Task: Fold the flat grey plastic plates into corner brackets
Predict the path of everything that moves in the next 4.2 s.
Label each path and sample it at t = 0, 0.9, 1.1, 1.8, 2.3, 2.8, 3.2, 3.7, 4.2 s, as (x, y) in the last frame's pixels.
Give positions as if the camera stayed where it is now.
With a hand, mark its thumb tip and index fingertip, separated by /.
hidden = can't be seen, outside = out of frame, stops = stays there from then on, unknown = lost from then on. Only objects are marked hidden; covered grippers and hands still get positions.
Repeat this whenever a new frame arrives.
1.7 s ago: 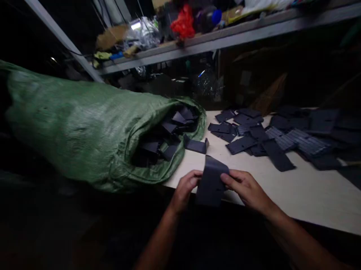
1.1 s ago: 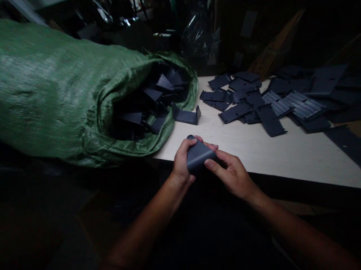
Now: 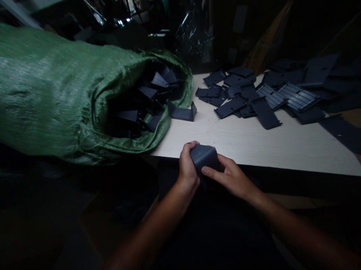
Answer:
grey plastic bracket with cover plate: (205, 161) (198, 147) (206, 148) (201, 150) (178, 169) hidden hidden hidden hidden
left hand: (194, 143)/(196, 143) (183, 142)/(182, 152) (191, 148)/(188, 157) (194, 138)/(199, 139) (168, 148)/(171, 149) (121, 181)/(116, 182) (133, 130)/(135, 130) (141, 116)/(141, 118) (137, 92)/(135, 96)
right hand: (202, 168)/(200, 158) (235, 133)/(234, 135) (221, 144)/(214, 155) (196, 159)/(194, 148) (190, 168)/(184, 167) (212, 144)/(209, 149) (223, 139)/(220, 143) (252, 137)/(243, 141) (249, 138)/(244, 145)

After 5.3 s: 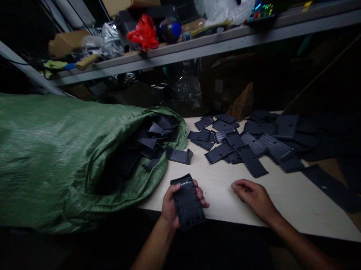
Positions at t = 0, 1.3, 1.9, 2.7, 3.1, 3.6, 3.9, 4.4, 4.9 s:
grey ribbed plastic bracket: (188, 202) (179, 200) (182, 189) (182, 189) (193, 195) (193, 196) (201, 209) (205, 206) (193, 182)
flat grey plastic plate: (219, 153) (216, 176) (191, 190) (192, 193) (202, 207) (201, 207) (205, 217) (208, 206) (194, 181)
left hand: (181, 185)/(196, 186) (164, 177)/(184, 177) (171, 172)/(191, 172) (175, 174)/(193, 174) (180, 171)/(198, 171) (190, 171)/(193, 180) (207, 198)/(192, 202) (195, 186)/(192, 197) (179, 177)/(178, 187)
right hand: (234, 185)/(232, 188) (214, 184)/(218, 169) (189, 208)/(189, 185) (188, 209)/(191, 185) (194, 191)/(193, 190) (191, 206)/(194, 203) (194, 209)/(202, 203) (205, 186)/(214, 199) (218, 175)/(219, 180)

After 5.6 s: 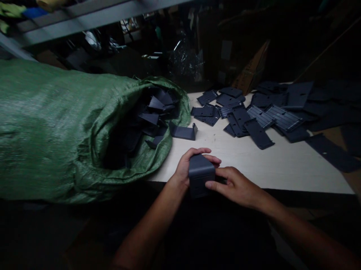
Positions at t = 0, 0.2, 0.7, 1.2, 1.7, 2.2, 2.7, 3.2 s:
grey ribbed plastic bracket: (201, 174) (206, 173) (205, 169) (204, 169) (205, 168) (202, 170) (210, 174) (214, 162)
flat grey plastic plate: (202, 184) (207, 184) (208, 177) (207, 176) (209, 177) (205, 178) (212, 174) (215, 163)
left hand: (202, 150)/(208, 152) (203, 151)/(203, 152) (199, 148)/(197, 146) (197, 148)/(196, 147) (201, 150)/(199, 146) (193, 147)/(193, 143) (200, 158)/(196, 168) (204, 174)/(204, 174)
right hand: (206, 184)/(208, 186) (210, 172)/(201, 169) (202, 186)/(202, 168) (202, 182)/(202, 167) (204, 178)/(200, 166) (211, 165)/(206, 174) (211, 155)/(212, 167) (221, 156)/(214, 164)

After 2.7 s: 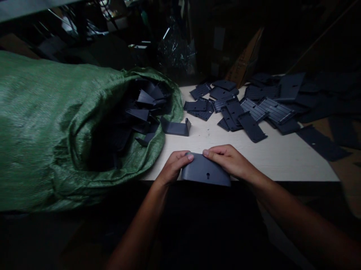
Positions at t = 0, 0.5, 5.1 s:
grey ribbed plastic bracket: (204, 170) (207, 158) hidden
flat grey plastic plate: (206, 171) (208, 159) hidden
left hand: (193, 155)/(189, 165) (197, 172)/(197, 171) (70, 226)/(81, 210)
right hand: (204, 152)/(206, 163) (215, 152)/(208, 160) (182, 133)/(186, 129)

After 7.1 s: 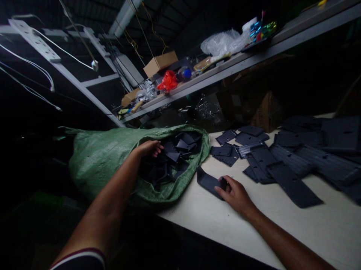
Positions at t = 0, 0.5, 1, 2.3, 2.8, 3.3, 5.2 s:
grey ribbed plastic bracket: (211, 183) (213, 184) (231, 175) hidden hidden (195, 241) (198, 222)
flat grey plastic plate: hidden hidden outside outside outside (332, 216) (187, 236)
left hand: (161, 144)/(163, 147) (173, 171)/(174, 156) (211, 193)/(210, 176) unknown
right hand: (216, 187)/(219, 184) (220, 182)/(222, 178) (238, 173)/(234, 177) outside outside (338, 203)/(341, 193) unknown

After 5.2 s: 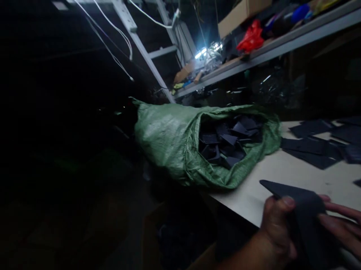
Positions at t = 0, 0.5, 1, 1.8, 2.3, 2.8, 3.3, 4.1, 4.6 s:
grey ribbed plastic bracket: (305, 221) (294, 214) (317, 240) (332, 259) (281, 196) (296, 229) (310, 245) outside outside
flat grey plastic plate: (319, 236) (305, 223) (318, 250) (338, 262) (283, 196) (302, 248) (323, 268) outside outside
left hand: (288, 200)/(322, 202) (269, 185)/(289, 196) (307, 210)/(296, 212) (290, 213)/(284, 218) (271, 190)/(273, 199) (276, 195)/(297, 211) (306, 222)/(312, 225) (302, 231)/(311, 239) (318, 254)/(323, 266)

